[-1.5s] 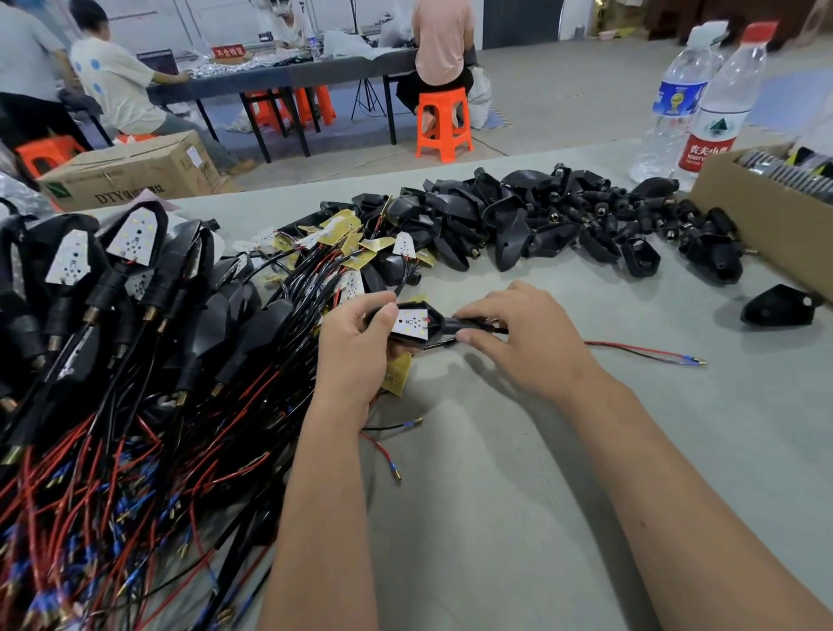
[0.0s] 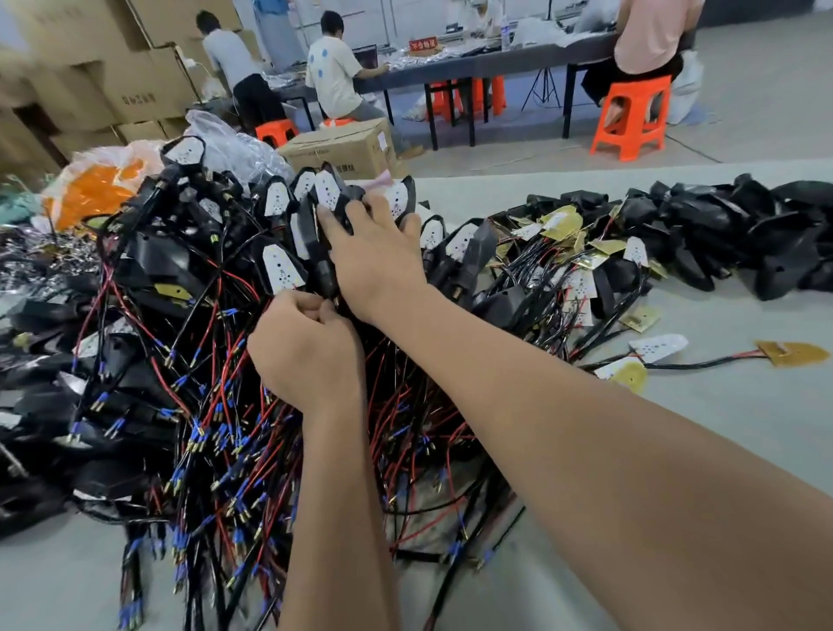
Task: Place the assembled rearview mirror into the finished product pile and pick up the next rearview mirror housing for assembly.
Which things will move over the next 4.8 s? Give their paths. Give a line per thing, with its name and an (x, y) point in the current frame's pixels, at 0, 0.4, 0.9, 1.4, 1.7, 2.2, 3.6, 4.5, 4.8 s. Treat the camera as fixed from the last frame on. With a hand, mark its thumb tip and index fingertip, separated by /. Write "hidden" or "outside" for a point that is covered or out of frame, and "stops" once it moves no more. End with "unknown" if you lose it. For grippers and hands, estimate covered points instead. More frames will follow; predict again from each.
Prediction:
black mirror housing: (621, 276) (621, 276) (621, 276) (621, 276) (621, 276) (621, 276) hidden (651, 294) (648, 300)
red-black cable with LED board: hidden hidden (594, 297) (612, 319) (622, 323) (631, 316) outside outside outside
left hand: (315, 303)/(317, 303) (425, 279)/(423, 266) (483, 314)/(504, 297) (569, 313)/(583, 310) (582, 366)/(606, 351) (590, 364)/(611, 357) (647, 292)/(641, 270) (708, 312)/(665, 289) (666, 311)/(663, 289)
right hand: (342, 260)/(329, 202) (490, 236)/(478, 241) (544, 297)/(560, 329) (629, 321)/(643, 303) (626, 338)/(631, 347) (614, 305)/(619, 306) outside/(824, 323) (802, 321)/(806, 328) (766, 332)/(780, 326)

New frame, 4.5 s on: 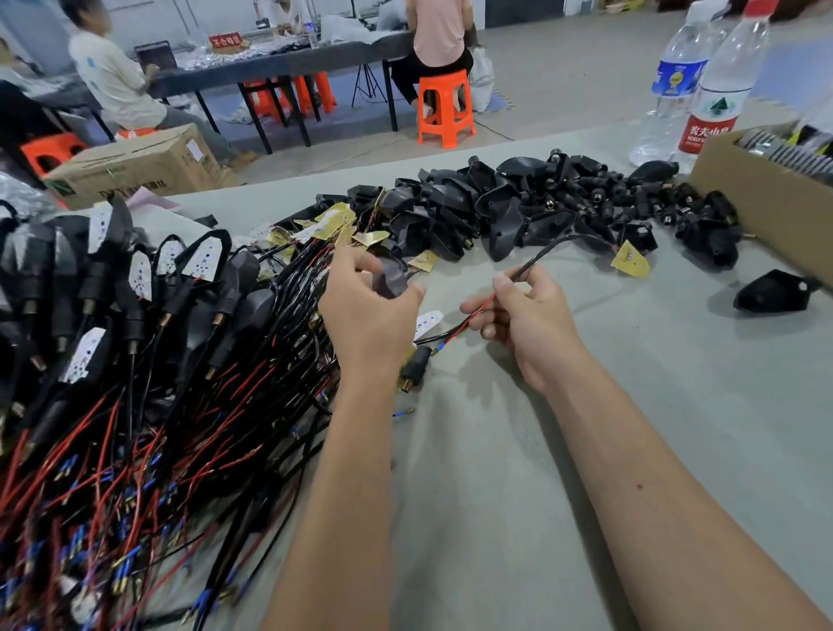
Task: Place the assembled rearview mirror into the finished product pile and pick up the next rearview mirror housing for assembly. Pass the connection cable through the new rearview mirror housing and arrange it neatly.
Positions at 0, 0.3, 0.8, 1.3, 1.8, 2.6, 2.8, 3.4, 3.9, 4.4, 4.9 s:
black mirror housing: (391, 277) (388, 283) (389, 292) (428, 314) (443, 291) (472, 277) (500, 286) (516, 295) (533, 292) stops
red-black cable with LED board: (534, 261) (519, 262) (510, 256) (513, 259) (509, 273) (521, 270) (476, 315) (473, 319) (467, 311) (462, 322) (462, 321)
left hand: (423, 286)/(383, 274) (390, 292)/(379, 274) (388, 273)/(396, 293) (404, 294)/(418, 318) (408, 306)/(415, 303) (437, 311)/(446, 301) (427, 342)/(439, 335) (419, 349)/(427, 345) (366, 335)/(380, 335) (421, 310)/(424, 310) (433, 328)/(441, 325)
right hand: (497, 277)/(499, 282) (472, 293)/(477, 286) (467, 298)/(481, 282) (458, 295)/(455, 287) (438, 303)/(449, 302) (480, 251)/(444, 277) (479, 261)/(483, 266) (520, 268)/(510, 277) (549, 253)/(534, 269) (520, 256)/(509, 268) (555, 235)/(520, 262)

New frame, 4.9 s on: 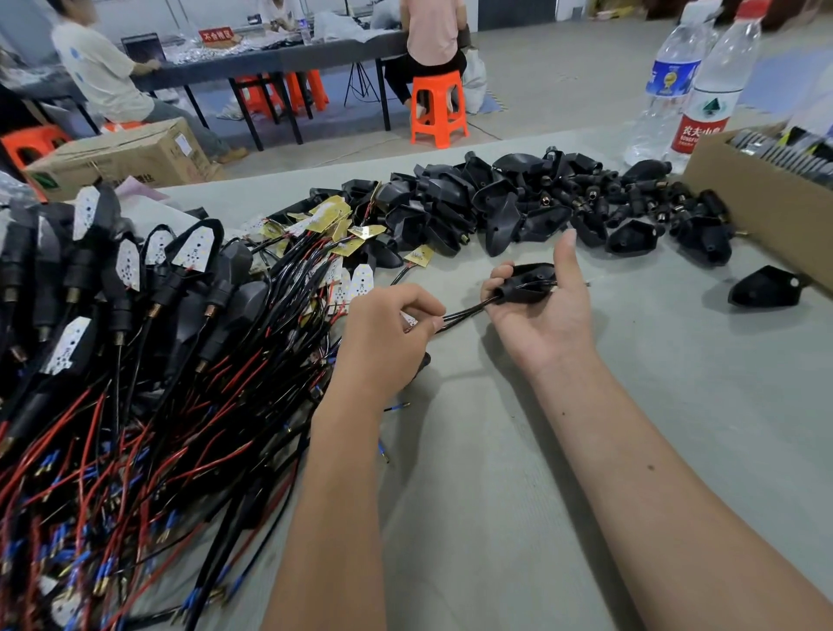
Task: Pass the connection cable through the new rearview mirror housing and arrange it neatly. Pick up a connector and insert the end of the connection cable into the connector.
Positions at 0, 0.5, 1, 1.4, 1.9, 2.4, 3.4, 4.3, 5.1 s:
black mirror housing: (527, 282) (530, 274) (499, 260) (482, 273) (474, 282) (508, 275) (530, 268) (531, 291) (501, 316)
red-black cable with LED board: (462, 314) (442, 311) (445, 290) (436, 309) (431, 305) (460, 302) (462, 299) (429, 279) (383, 326)
left hand: (433, 321)/(441, 317) (410, 322)/(414, 312) (469, 298)/(448, 281) (459, 298)/(453, 300) (447, 300)/(442, 298) (480, 295)/(479, 297) (483, 287)/(488, 282) (339, 264)/(380, 231) (260, 258)/(271, 245)
right hand: (557, 228)/(520, 255) (570, 245)/(515, 250) (514, 255)/(476, 263) (505, 258)/(481, 271) (520, 265)/(513, 265) (523, 262)/(504, 267) (520, 263)/(524, 257) (524, 286)/(535, 271) (514, 301)/(521, 290)

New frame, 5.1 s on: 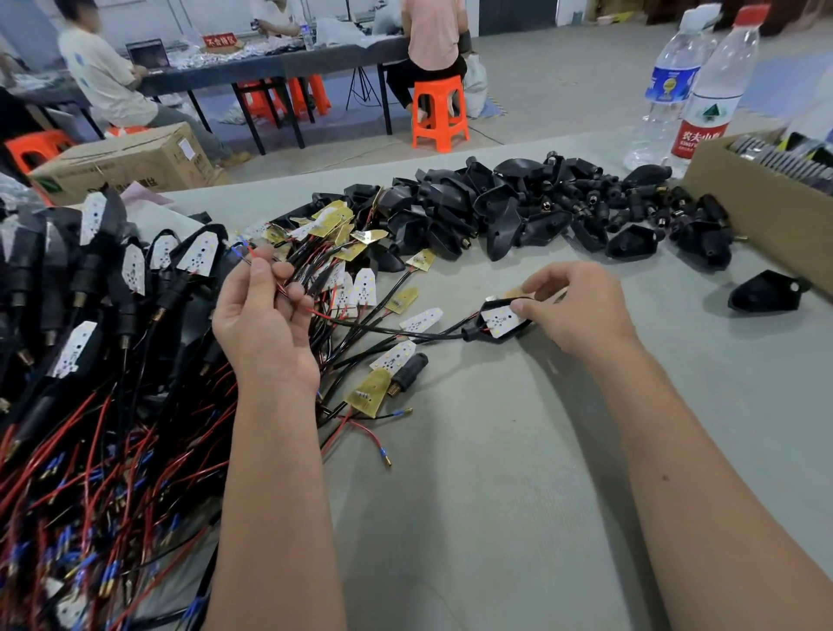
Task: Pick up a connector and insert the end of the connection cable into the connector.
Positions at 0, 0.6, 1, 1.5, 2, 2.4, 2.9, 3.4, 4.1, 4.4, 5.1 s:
black mirror housing: (501, 320) (560, 300) stops
red-black cable with LED board: (384, 330) (366, 347) (413, 368) (424, 369) (430, 371) (436, 354) (435, 365) (435, 366) (437, 353) stops
black cylindrical connector: (409, 372) (420, 373) (466, 263) (453, 274) (459, 272) (461, 276) (491, 261) (470, 267) (503, 279) (500, 291) (474, 278)
left hand: (263, 263)/(274, 250) (302, 269)/(305, 260) (397, 292)/(404, 292) (408, 290)/(410, 293) (421, 293)/(437, 287) (428, 290)/(424, 279) (427, 301)/(433, 296) (399, 277)/(393, 287) (431, 286)/(437, 287) (433, 290)/(432, 292) (435, 289)/(434, 295)
right hand: (514, 305)/(521, 294) (402, 394)/(400, 371) (477, 256)/(468, 247) (464, 264)/(456, 260) (471, 264)/(465, 259) (468, 267)/(466, 260) (496, 253)/(495, 248) (481, 254)/(476, 251) (462, 265)/(461, 275) (499, 269)/(485, 256) (471, 268)/(471, 255)

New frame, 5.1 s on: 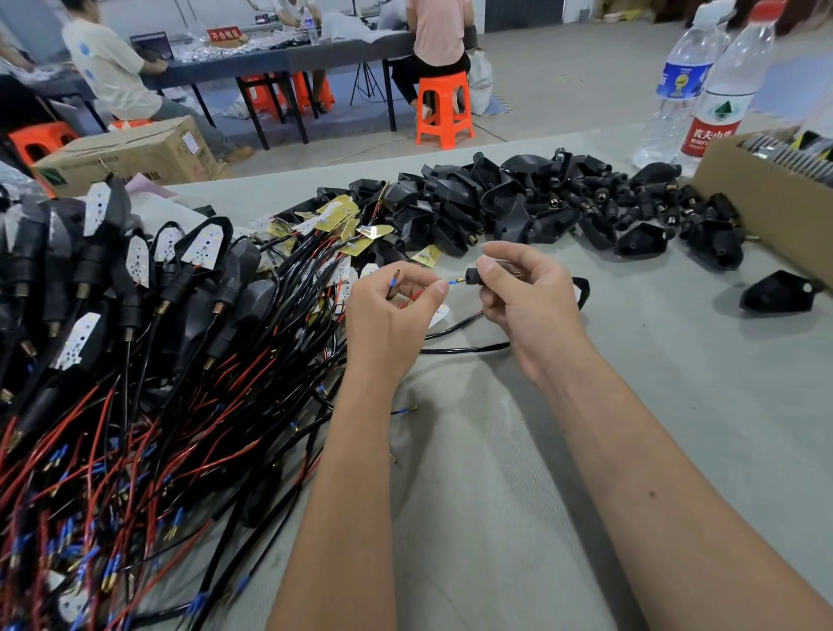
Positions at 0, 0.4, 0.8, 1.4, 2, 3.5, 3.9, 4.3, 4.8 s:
red-black cable with LED board: (442, 351) (442, 354) (444, 354) (445, 357) (462, 333) (471, 326) (476, 322) (466, 324) (473, 330)
black cylindrical connector: (482, 275) (478, 274) (470, 274) (492, 262) (526, 255) (492, 274) (492, 270) (490, 270) (487, 279)
left hand: (443, 285)/(442, 291) (441, 288)/(445, 291) (444, 288)/(429, 281) (441, 297)/(451, 290) (441, 302)/(440, 296) (394, 259)/(415, 264) (406, 268)/(408, 264) (457, 298)/(463, 286) (455, 306)/(461, 298)
right hand: (479, 264)/(479, 251) (471, 265)/(479, 255) (468, 273)/(473, 251) (488, 257)/(493, 246) (523, 251)/(532, 241) (513, 256)/(488, 254) (518, 247)/(487, 245) (515, 249)/(484, 248) (508, 254)/(479, 253)

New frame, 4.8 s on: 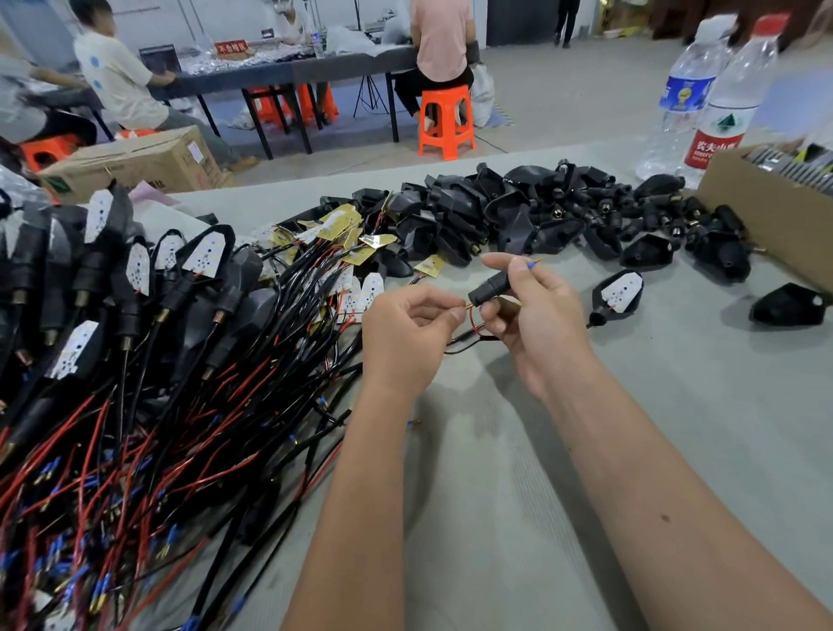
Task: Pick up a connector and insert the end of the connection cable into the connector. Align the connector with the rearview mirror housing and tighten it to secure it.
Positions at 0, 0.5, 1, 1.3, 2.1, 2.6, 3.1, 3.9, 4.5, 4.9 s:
black mirror housing: (617, 295) (617, 295) (617, 295) (617, 295) (617, 295) (617, 295) (617, 295) (617, 295) (598, 304) (578, 311)
red-black cable with LED board: (476, 340) (480, 343) (477, 339) (481, 328) (482, 328) (485, 339) (483, 338) (432, 309) (417, 291) (400, 302)
black cylindrical connector: (491, 288) (489, 287) (489, 286) (495, 280) (489, 284) (491, 289) (481, 291) (455, 343) (442, 310) (458, 320)
left hand: (458, 314)/(464, 307) (454, 311)/(458, 305) (458, 295)/(462, 312) (446, 294)/(457, 300) (460, 308)/(461, 309) (465, 318)/(467, 312) (462, 328)/(461, 323) (429, 287)/(430, 288) (388, 256)/(388, 261) (312, 261)/(315, 265)
right hand: (512, 263)/(482, 261) (512, 263)/(482, 261) (508, 260)/(479, 260) (520, 259)/(490, 254) (512, 260)/(485, 258) (506, 254)/(503, 279) (494, 259)/(493, 277) (421, 326)/(427, 320) (429, 314)/(428, 305) (437, 330)/(438, 318)

